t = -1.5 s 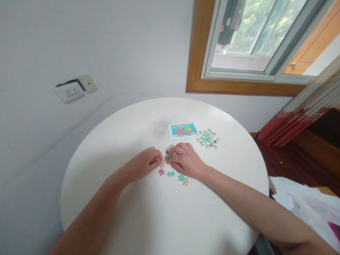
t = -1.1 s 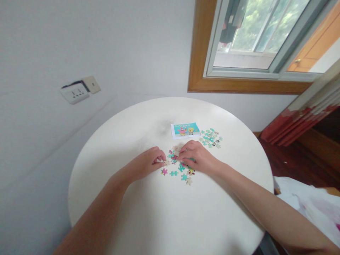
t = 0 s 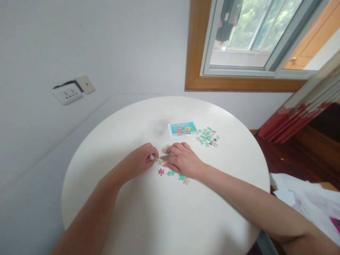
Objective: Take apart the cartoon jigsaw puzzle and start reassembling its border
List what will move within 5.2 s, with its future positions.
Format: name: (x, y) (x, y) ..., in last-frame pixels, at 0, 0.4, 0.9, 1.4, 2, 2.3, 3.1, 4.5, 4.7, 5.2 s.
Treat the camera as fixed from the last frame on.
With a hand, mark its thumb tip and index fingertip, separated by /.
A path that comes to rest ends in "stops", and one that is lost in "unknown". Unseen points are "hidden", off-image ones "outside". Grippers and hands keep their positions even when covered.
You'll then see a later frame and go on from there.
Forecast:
teal patterned puzzle piece: (168, 160) (166, 159) (202, 134) (211, 133) hidden hidden hidden hidden hidden hidden
turquoise puzzle piece: (182, 178) (182, 178) (182, 178) (182, 178) (182, 178) (182, 178) (181, 177) (207, 137) hidden hidden
left hand: (150, 159)/(156, 159) (147, 156)/(154, 154) (156, 158)/(164, 155) (157, 158)/(165, 156) (171, 165)/(180, 162) (172, 168)/(180, 166) (171, 165)/(178, 164) stops
right hand: (167, 166)/(164, 161) (167, 165)/(167, 165) (203, 134)/(202, 136) (211, 132)/(212, 134) (194, 174)/(189, 174) (188, 174)/(183, 175) (184, 178)/(181, 176) (210, 139)/(206, 139) (207, 139)/(202, 139) (191, 189)/(186, 190)

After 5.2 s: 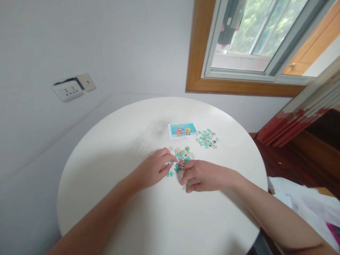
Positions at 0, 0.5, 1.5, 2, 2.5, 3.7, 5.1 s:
beige puzzle piece: (185, 187) (180, 178) (209, 136) hidden hidden hidden hidden
right hand: (189, 190)/(185, 191) (186, 180)/(183, 187) (208, 136)/(207, 137) (201, 142)/(196, 143) (185, 168)/(181, 167) (184, 171)/(180, 169) (185, 168)/(180, 169)

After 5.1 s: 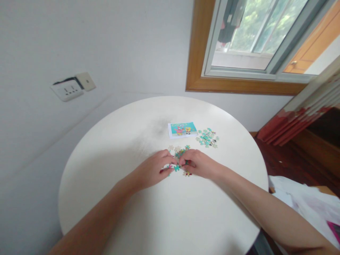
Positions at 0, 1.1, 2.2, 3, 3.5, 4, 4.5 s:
left hand: (172, 168)/(177, 166) (172, 171)/(176, 168) (172, 168)/(174, 169) (171, 164)/(174, 164) (170, 166)/(180, 165) (173, 165)/(180, 160) (173, 164)/(179, 159)
right hand: (185, 167)/(181, 168) (183, 171)/(179, 169) (194, 149)/(192, 151) (199, 151)/(194, 153) (196, 159)/(188, 157) (195, 158)/(187, 157) (185, 161)/(181, 158)

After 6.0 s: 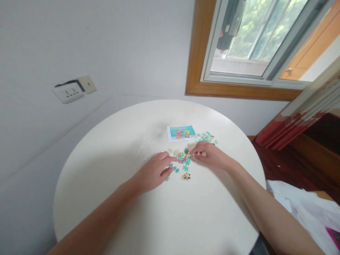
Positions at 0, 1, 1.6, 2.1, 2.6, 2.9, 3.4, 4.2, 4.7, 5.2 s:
left hand: (172, 168)/(179, 163) (171, 168)/(177, 162) (171, 168)/(177, 163) (163, 160)/(171, 154) (163, 160)/(171, 154) (163, 159)/(171, 155) (163, 160)/(172, 156) (164, 160)/(172, 156) (164, 161)/(172, 156) (161, 160)/(170, 154)
right hand: (196, 156)/(190, 156) (195, 163)/(191, 161) (195, 162)/(187, 162) (189, 165)/(184, 166) (192, 160)/(185, 161) (196, 165)/(191, 168) (202, 156)/(195, 157) (191, 160)/(186, 156) (188, 163)/(180, 160) (187, 163)/(181, 159)

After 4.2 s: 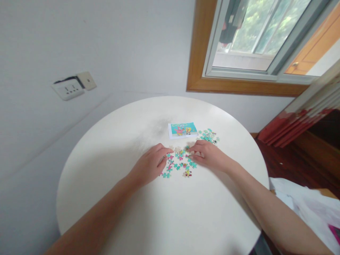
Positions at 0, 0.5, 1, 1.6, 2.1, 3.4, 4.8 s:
left hand: (165, 157)/(173, 153) (164, 158)/(173, 153) (162, 157)/(170, 151) (157, 157)/(167, 153) (165, 157)/(174, 151) (170, 160)/(177, 153) (170, 161)/(177, 154)
right hand: (192, 157)/(187, 153) (188, 160)/(181, 157) (187, 160)/(182, 156) (190, 153)/(179, 148) (186, 154)/(181, 147) (182, 159)/(181, 155) (190, 153)/(184, 150)

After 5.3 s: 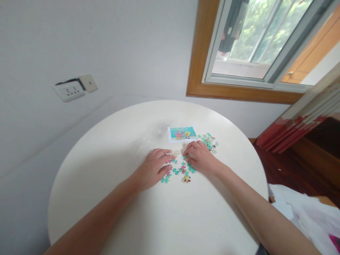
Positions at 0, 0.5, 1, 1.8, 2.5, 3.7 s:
pale green and beige puzzle piece: (180, 154) (180, 154) (183, 154) (209, 136) hidden hidden
right hand: (188, 159)/(184, 156) (185, 160)/(185, 156) (185, 160)/(183, 159) (209, 136)/(207, 137) (189, 154)/(186, 151) (181, 155)/(176, 152)

